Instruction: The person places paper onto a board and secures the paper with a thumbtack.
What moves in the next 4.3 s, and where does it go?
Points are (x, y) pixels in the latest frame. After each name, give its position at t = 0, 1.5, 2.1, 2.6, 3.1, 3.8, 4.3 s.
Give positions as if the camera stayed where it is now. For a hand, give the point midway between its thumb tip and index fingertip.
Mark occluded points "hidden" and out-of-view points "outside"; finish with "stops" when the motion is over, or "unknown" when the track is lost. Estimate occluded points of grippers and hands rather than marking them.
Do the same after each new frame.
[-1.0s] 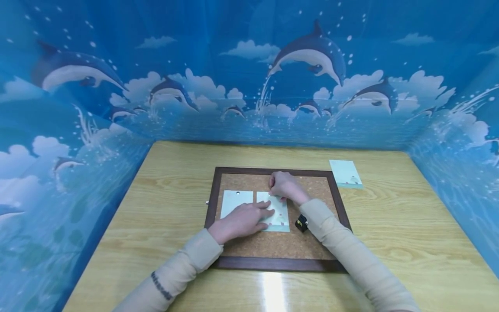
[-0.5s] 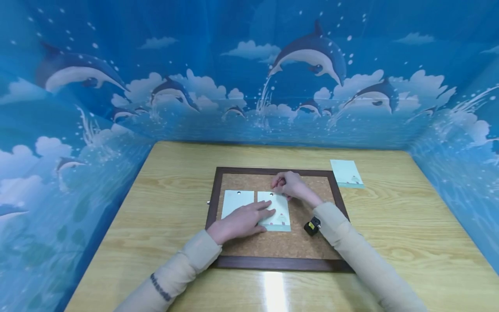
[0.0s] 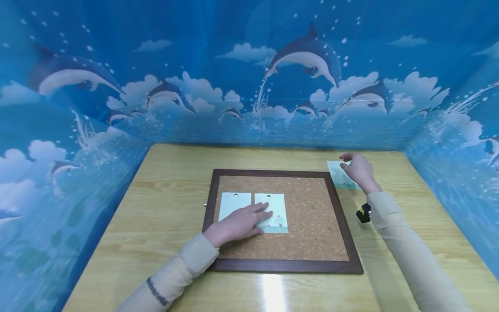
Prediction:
pale green note paper: (341, 174) (360, 165) (327, 175) (315, 198) (310, 209) stops
right hand: (339, 161) (370, 163) (338, 173) (322, 197) (317, 211) (315, 214) (304, 216)

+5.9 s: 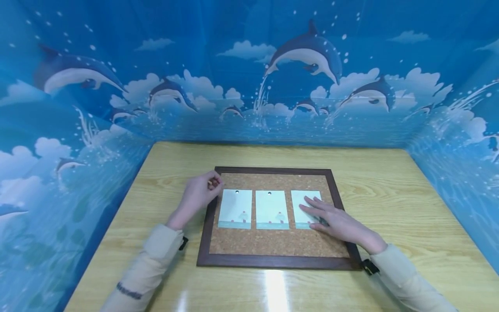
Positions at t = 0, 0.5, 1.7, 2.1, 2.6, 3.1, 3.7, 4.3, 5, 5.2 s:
small metal thumbtack: (223, 183) (267, 194) (309, 181) (307, 189) (304, 191) stops
left hand: (220, 184) (266, 196) (299, 222) (298, 228) (299, 229) unknown
right hand: (305, 215) (285, 196) (310, 180) (308, 187) (305, 190) stops

